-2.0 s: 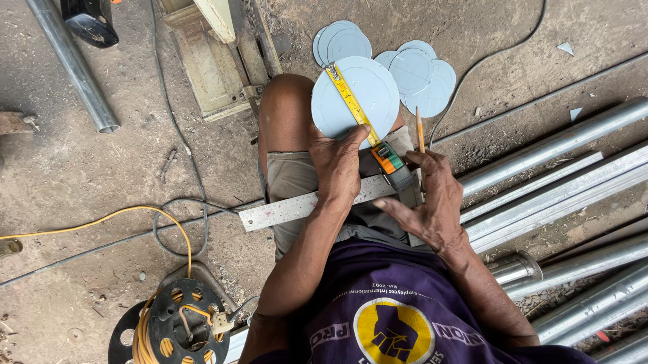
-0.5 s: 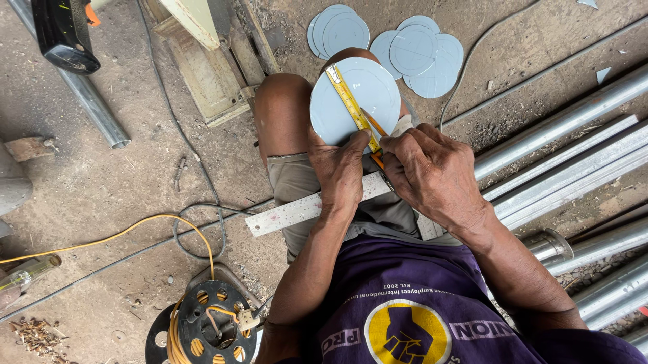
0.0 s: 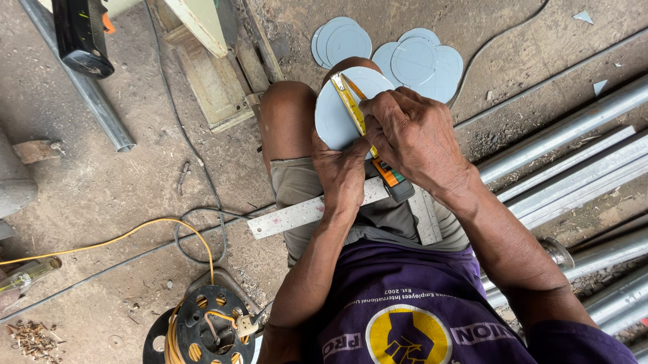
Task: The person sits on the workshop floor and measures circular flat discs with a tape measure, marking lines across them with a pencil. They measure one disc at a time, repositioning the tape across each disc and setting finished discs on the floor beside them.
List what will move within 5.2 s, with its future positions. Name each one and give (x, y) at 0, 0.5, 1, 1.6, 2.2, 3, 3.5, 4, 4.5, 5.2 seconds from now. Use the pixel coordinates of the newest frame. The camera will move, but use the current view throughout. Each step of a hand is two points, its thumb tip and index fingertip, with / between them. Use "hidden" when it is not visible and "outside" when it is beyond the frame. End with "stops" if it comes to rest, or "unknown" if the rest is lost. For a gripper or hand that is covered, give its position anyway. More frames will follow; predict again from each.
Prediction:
pale blue flat disc: (351, 107) (361, 107) (362, 108) (363, 109) (362, 105) (347, 101) (346, 94) (335, 92) (341, 99) (344, 105)
orange and green tape measure: (393, 180) (393, 177) (393, 177) (393, 182) (395, 164) (480, 145) (495, 146) (497, 144) (409, 155) (392, 155)
orange pencil: (359, 94) (394, 155) (397, 157) (381, 123) (411, 150) (500, 118) (515, 120) (519, 119) (424, 134) (405, 135)
left hand: (369, 140)/(343, 114) (372, 140)/(348, 116) (372, 139)/(349, 116) (372, 141)/(349, 117) (368, 133)/(348, 116) (293, 116)/(336, 103) (333, 132)/(345, 105) (318, 128)/(326, 106) (322, 130)/(335, 111) (323, 125)/(322, 110)
right hand: (366, 122)/(372, 112) (406, 173)/(416, 166) (408, 179)/(413, 172) (389, 143)/(394, 140) (377, 195)/(406, 145) (467, 147)/(493, 123) (480, 142)/(509, 122) (482, 144)/(512, 122) (399, 171)/(419, 133) (386, 177)/(395, 132)

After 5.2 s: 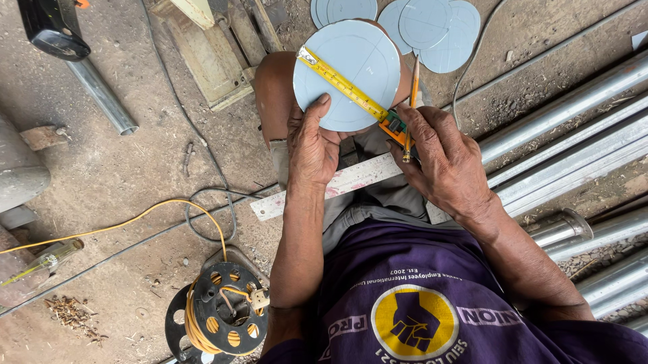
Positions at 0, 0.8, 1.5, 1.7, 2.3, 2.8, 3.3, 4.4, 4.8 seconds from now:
orange pencil: (412, 107) (417, 112) (412, 106) (410, 108) (412, 105) (410, 108) (419, 104) (450, 103) (434, 104)
left hand: (325, 99)/(324, 82) (356, 99)/(342, 83) (351, 96)/(336, 79) (349, 95)/(335, 80) (345, 90)/(330, 75) (345, 89)/(328, 74) (348, 83)/(333, 71) (350, 82)/(334, 69) (353, 85)/(339, 70)
right hand: (393, 153)/(402, 105) (397, 152)/(409, 109) (393, 150)/(405, 104) (392, 149)/(403, 104) (387, 147)/(406, 100) (386, 149)/(405, 102) (382, 154)/(413, 100) (397, 153)/(445, 97) (389, 154)/(427, 102)

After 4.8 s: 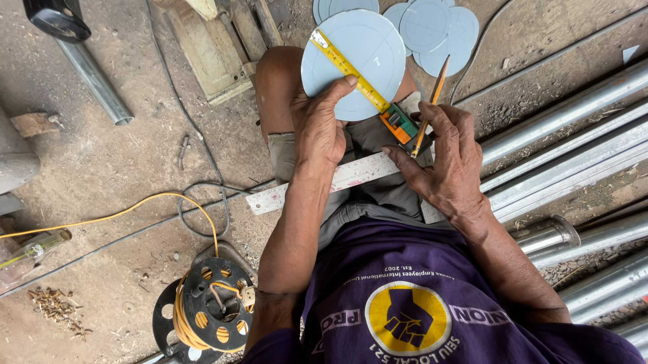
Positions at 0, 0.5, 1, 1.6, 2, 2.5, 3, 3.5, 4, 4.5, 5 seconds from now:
pale blue flat disc: (353, 65) (350, 66) (349, 68) (349, 70) (352, 73) (355, 74) (356, 74) (359, 78) (361, 80) (354, 78) (349, 73)
orange and green tape measure: (403, 126) (403, 124) (402, 127) (391, 137) (385, 130) (387, 131) (397, 145) (393, 150) (391, 152) (386, 158) (397, 130)
orange pencil: (430, 106) (426, 105) (423, 108) (435, 114) (378, 92) (379, 93) (363, 66) (409, 135) (405, 125) (363, 59) (423, 99)
left hand: (352, 84)/(339, 68) (346, 84)/(334, 65) (348, 87)/(336, 71) (348, 85)/(340, 72) (353, 91)/(351, 82) (353, 91)/(348, 78) (357, 93)/(352, 77) (358, 94)/(353, 85) (359, 98)/(358, 92) (360, 103)/(359, 92) (346, 84)/(337, 73)
right hand: (385, 154)/(424, 103) (397, 146)/(420, 102) (399, 147)/(418, 105) (397, 146)/(427, 114) (381, 124)/(376, 98) (386, 127)/(378, 97) (374, 104)/(365, 76) (416, 156)/(404, 138) (411, 145)/(398, 125) (377, 95)/(367, 67) (385, 148)/(408, 110)

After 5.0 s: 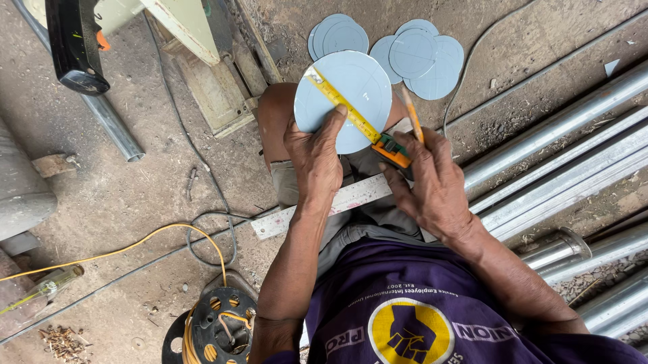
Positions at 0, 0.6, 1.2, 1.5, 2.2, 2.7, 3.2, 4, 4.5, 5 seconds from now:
pale blue flat disc: (343, 102) (353, 103) (397, 114) (406, 112) (393, 97) (400, 96) (486, 77) (422, 61) stops
orange and green tape measure: (393, 152) (445, 117) (449, 138) (450, 141) (426, 137) (392, 104) (342, 57) (281, 83) (289, 77) (292, 70)
orange pencil: (415, 121) (473, 74) (449, 74) (447, 68) (452, 49) (457, 45) (546, 35) (421, 38) (365, 26) (378, 22)
left hand: (341, 112)/(332, 102) (284, 112)/(315, 92) (336, 84)/(364, 83) (323, 91)/(366, 83) (369, 100)/(386, 95) (373, 100)/(384, 92) (292, 9)/(334, 17) (251, 46)/(270, 53) (259, 48)/(284, 56) (260, 38)/(280, 44)
right hand: (383, 170)/(401, 133) (444, 106)/(446, 100) (450, 106)/(443, 131) (452, 108)/(439, 103) (454, 97)/(431, 92) (464, 87)/(443, 95) (541, 51)/(525, 65) (392, 52)/(412, 36) (336, 78)/(364, 20) (357, 19)/(362, 18)

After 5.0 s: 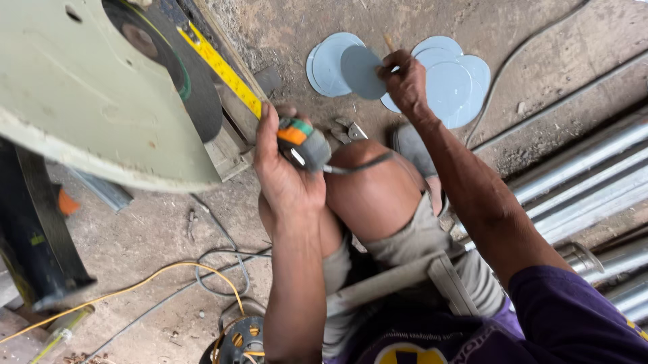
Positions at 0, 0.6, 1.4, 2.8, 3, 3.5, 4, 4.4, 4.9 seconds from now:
pale blue flat disc: (363, 72) (379, 202) (377, 203) (365, 179) (360, 181) (359, 175) (359, 170) (362, 164) (371, 162)
orange and green tape measure: (302, 145) (289, 243) (499, 241) (436, 232) (431, 234) (427, 227) (424, 230) (423, 225) (424, 222)
orange pencil: (391, 47) (425, 141) (553, 198) (466, 212) (462, 217) (459, 219) (457, 215) (457, 205) (456, 201)
left hand: (260, 113)/(284, 114) (241, 248)/(267, 211) (384, 262)/(358, 214) (352, 212)/(336, 183) (362, 214)/(335, 186) (380, 208)/(362, 189) (379, 203)/(360, 184) (380, 195)/(364, 180) (386, 192)/(372, 178)
right hand: (365, 43)/(371, 41) (412, 176)/(417, 171) (482, 262)/(513, 219) (435, 246)/(446, 224) (432, 249)/(443, 229) (432, 246)/(443, 230) (424, 248)/(438, 225) (420, 246)/(439, 217) (417, 244)/(438, 214)

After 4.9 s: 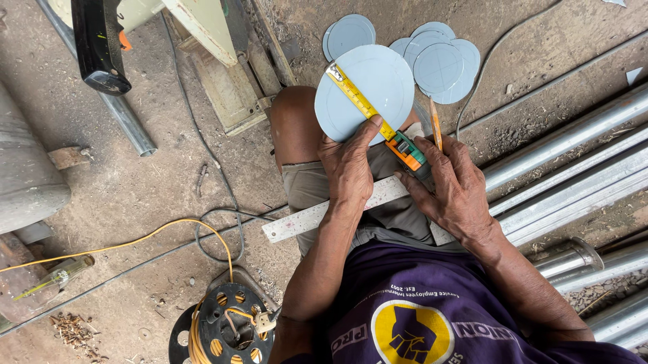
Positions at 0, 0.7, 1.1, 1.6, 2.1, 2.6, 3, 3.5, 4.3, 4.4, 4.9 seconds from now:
pale blue flat disc: (364, 95) (355, 87) (355, 88) (356, 88) (355, 88) (360, 99) (359, 103) (361, 106) (369, 112) stops
orange and green tape measure: (408, 154) (401, 149) (399, 150) (400, 148) (400, 151) (403, 167) (405, 169) (403, 172) stops
orange pencil: (436, 129) (438, 118) (437, 120) (433, 114) (433, 120) (436, 142) (438, 145) (455, 141) (405, 153) stops
left hand: (376, 123)/(365, 111) (364, 105)/(353, 95) (363, 108)/(352, 99) (364, 108)/(353, 97) (366, 111)/(355, 101) (370, 127)/(360, 116) (371, 129)/(357, 114) (373, 132)/(362, 121) (380, 139)/(372, 129) (381, 141)/(375, 132) (382, 140)/(377, 132)
right hand: (401, 180)/(419, 138) (388, 178)/(419, 127) (384, 182)/(418, 130) (389, 165)/(417, 127) (394, 173)/(417, 135) (399, 189)/(425, 157) (403, 188)/(427, 158) (398, 211)/(432, 157) (424, 182)/(426, 173) (419, 181)/(422, 172) (414, 185)/(417, 172)

